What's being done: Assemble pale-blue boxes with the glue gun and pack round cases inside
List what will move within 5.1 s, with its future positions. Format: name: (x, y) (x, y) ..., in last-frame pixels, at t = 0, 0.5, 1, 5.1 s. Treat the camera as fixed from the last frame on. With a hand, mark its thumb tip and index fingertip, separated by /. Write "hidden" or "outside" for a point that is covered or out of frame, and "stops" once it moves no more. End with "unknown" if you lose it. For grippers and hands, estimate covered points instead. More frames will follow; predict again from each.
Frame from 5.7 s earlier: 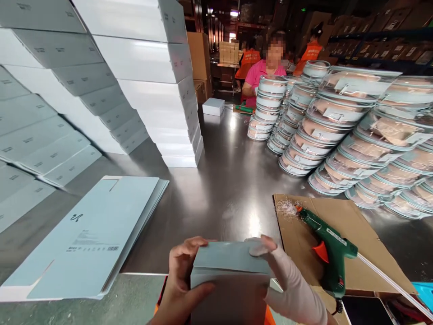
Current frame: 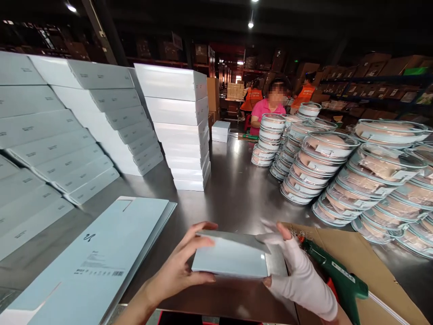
green hot glue gun: (336, 274) (336, 274) (336, 274) (287, 302)
pale-blue cardboard box: (233, 259) (227, 256) (242, 226) (219, 178)
left hand: (212, 277)/(213, 241) (211, 270)/(223, 268) (206, 241)/(202, 223) (218, 323)/(224, 283)
right hand: (259, 273)/(268, 221) (255, 270)/(240, 261) (248, 257)/(248, 236) (274, 321)/outside

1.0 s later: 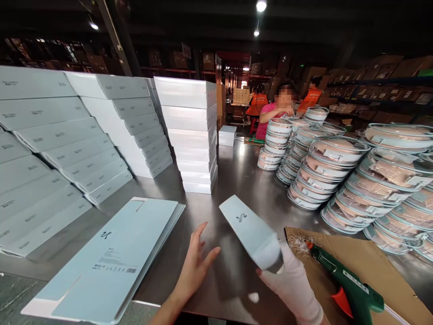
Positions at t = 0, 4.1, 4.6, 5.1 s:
green hot glue gun: (347, 281) (298, 310) (355, 284) (349, 285)
pale-blue cardboard box: (249, 231) (227, 182) stops
pale-blue cardboard box: hidden (242, 306) (235, 316) (245, 316)
left hand: (215, 244)/(210, 227) outside/(233, 287) outside/(219, 286) (230, 320)/(228, 291)
right hand: (256, 263)/(256, 242) outside (357, 304)/(334, 302) (278, 317)/(284, 247)

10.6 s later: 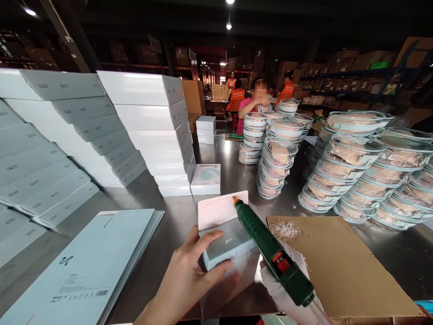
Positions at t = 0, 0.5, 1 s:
green hot glue gun: hidden (312, 238) (311, 249)
pale-blue cardboard box: (229, 250) (220, 254) (221, 255)
left hand: (223, 256)/(223, 235) (207, 271)/(210, 244) (207, 280)/(212, 250)

